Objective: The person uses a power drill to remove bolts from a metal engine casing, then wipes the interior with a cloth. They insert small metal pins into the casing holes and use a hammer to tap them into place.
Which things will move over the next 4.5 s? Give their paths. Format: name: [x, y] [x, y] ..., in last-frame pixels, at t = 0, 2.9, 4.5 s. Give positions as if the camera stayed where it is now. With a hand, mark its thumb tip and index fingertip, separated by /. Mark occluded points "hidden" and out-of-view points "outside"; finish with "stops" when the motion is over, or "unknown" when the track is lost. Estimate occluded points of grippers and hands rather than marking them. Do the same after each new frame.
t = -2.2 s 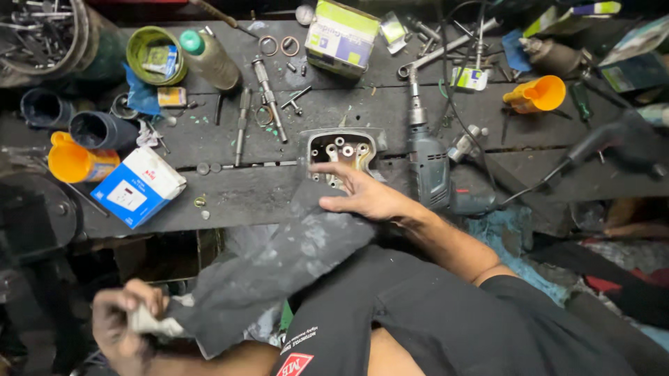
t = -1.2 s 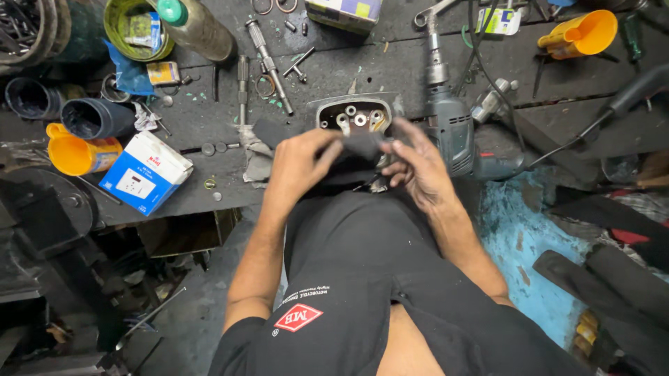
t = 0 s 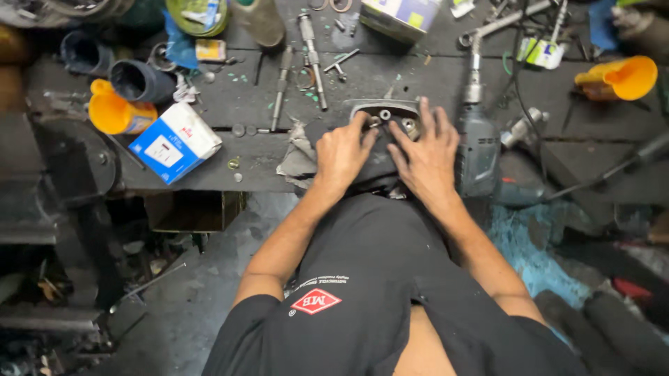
dark cloth rag with a light grey end: [361, 167] [362, 150] [370, 151]
green-handled screwdriver: [664, 96] hidden [397, 106]
left hand: [375, 131]/[365, 118] [383, 154]/[385, 133] [388, 110]/[391, 104]
right hand: [391, 150]/[394, 124] outside [361, 93]/[360, 22]

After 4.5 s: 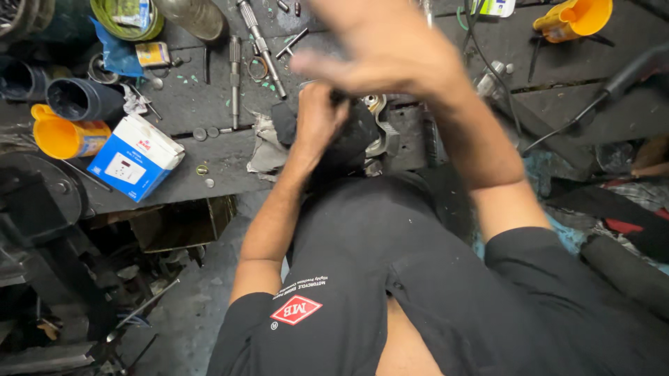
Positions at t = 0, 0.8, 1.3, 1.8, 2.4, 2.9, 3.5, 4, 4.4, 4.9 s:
dark cloth rag with a light grey end: [334, 144] [327, 150] [327, 156] [349, 144] [332, 141] [330, 139] [328, 141] [348, 143] [328, 132] [325, 134]
green-handled screwdriver: [338, 96] [336, 97] [358, 62] [376, 73] [395, 83] [396, 85] [385, 80] [372, 70] [381, 75] [380, 60]
left hand: [344, 101]/[346, 94] [330, 89]/[339, 89] [355, 101]/[341, 70] [384, 39]/[375, 81] [402, 48]/[395, 76] [399, 55]/[401, 70] [376, 63]/[393, 56] [384, 30]/[358, 76] [372, 81]/[381, 55] [375, 27]/[381, 57]
right hand: [294, 89]/[275, 18] [296, 97]/[295, 68] [375, 22]/outside [386, 122]/[393, 103] [385, 122]/[390, 104] [381, 123]/[386, 107] [379, 123]/[383, 109] [382, 122]/[379, 112] [381, 125]/[383, 105] [378, 127]/[376, 109]

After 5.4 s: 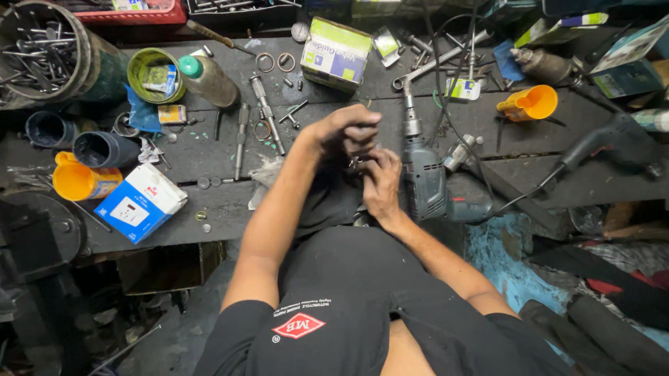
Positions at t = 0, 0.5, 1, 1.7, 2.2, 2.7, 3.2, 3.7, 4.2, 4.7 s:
dark cloth rag with a light grey end: [332, 196] [334, 195] [331, 199] [334, 256] [329, 213] [338, 218] [339, 218] [302, 204] stops
green-handled screwdriver: [355, 136] [350, 136] [429, 140] [384, 231] [421, 195] [394, 221] [389, 210] [372, 214] hidden hidden
left hand: [378, 104]/[364, 129] [349, 173]/[343, 148] [336, 166]/[337, 157] [336, 235]/[328, 229] [331, 181]/[321, 171] [344, 196]/[335, 186] [338, 201]/[333, 189] [359, 221]/[358, 200] [365, 232]/[369, 215] [360, 227]/[366, 208]
right hand: [364, 174]/[359, 165] [345, 111]/[338, 119] [436, 108]/[424, 126] [365, 243]/[355, 208] [403, 182]/[405, 180] [417, 239]/[421, 248] [405, 223]/[409, 235] [376, 234]/[375, 234] [336, 252]/[332, 235] [344, 244]/[337, 236]

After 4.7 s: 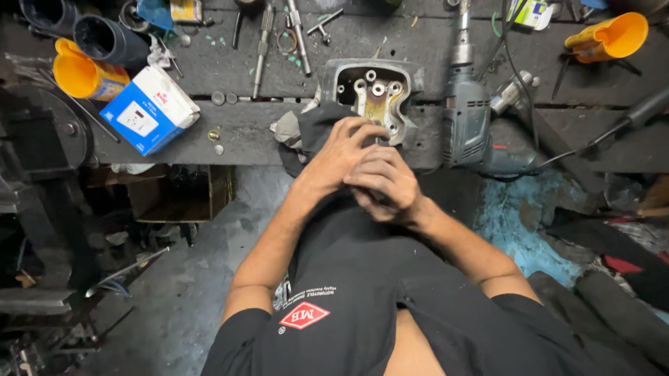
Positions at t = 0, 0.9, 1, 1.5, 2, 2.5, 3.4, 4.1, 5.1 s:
dark cloth rag with a light grey end: [316, 131] [315, 133] [318, 132] [322, 131] [324, 126] [322, 131] [327, 139] [324, 135] [332, 142]
left hand: [372, 168]/[383, 148] [368, 168]/[383, 144] [376, 168]/[384, 144] [380, 170]/[388, 144] [369, 175]/[386, 153] [379, 181]/[376, 162] [396, 174]/[390, 156] [385, 171]/[382, 159] [397, 169]/[387, 155]
right hand: [353, 184]/[346, 174] [375, 178]/[376, 163] [372, 178]/[375, 163] [381, 186]/[372, 165] [375, 189]/[369, 177] [372, 190]/[366, 176] [378, 193]/[358, 174] [402, 206]/[360, 173] [393, 188]/[365, 166]

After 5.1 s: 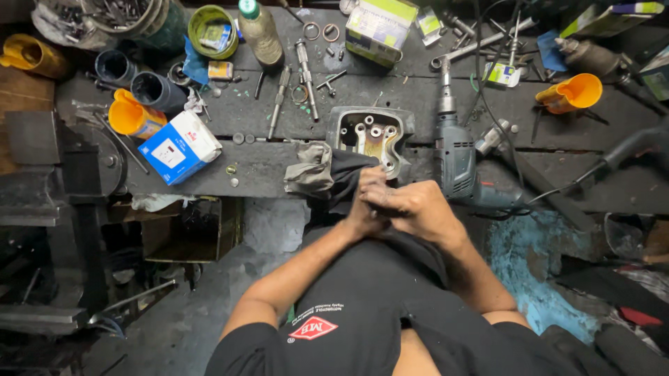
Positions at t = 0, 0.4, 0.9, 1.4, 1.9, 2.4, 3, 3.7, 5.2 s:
dark cloth rag with a light grey end: [340, 175] [336, 177] [339, 154] [333, 156] [205, 150] [229, 163] [236, 168] stops
metal engine casing (cylinder head): [370, 141] [370, 141] [370, 141] [370, 141] [370, 141] [370, 141] [370, 141] [367, 148] [420, 136]
green-handled screwdriver: hidden hidden hidden [382, 207] [422, 132] hidden hidden hidden outside
left hand: [395, 203]/[386, 189] [397, 207]/[392, 186] [384, 205]/[391, 192] [372, 185]/[389, 167] [263, 172]/[267, 159] [270, 154]/[267, 156] [282, 156]/[278, 158] [336, 135]/[327, 102] [318, 222]/[308, 224]
right hand: [392, 216]/[367, 194] [388, 209]/[372, 183] [368, 208]/[366, 198] [361, 243]/[362, 237] [449, 163]/[452, 160] outside [431, 96]/[426, 101] [399, 151]/[414, 114] [576, 146]/[591, 103]

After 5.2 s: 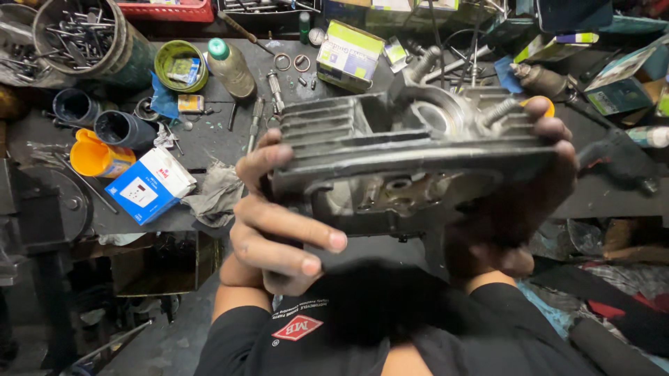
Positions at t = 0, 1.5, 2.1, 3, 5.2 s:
metal engine casing (cylinder head): [408, 162] [354, 173] [351, 170] stops
green, white and purple cardboard box: [348, 56] [348, 56] [348, 56] [347, 42] hidden
left hand: [322, 257]/[312, 260] [327, 162]/[318, 155] [292, 151]/[292, 151] [300, 166]/[303, 164] [218, 117]/[214, 120]
right hand: [548, 164]/[554, 122] [372, 168]/[391, 135] [379, 155]/[389, 128] [340, 68]/[362, 7] unknown

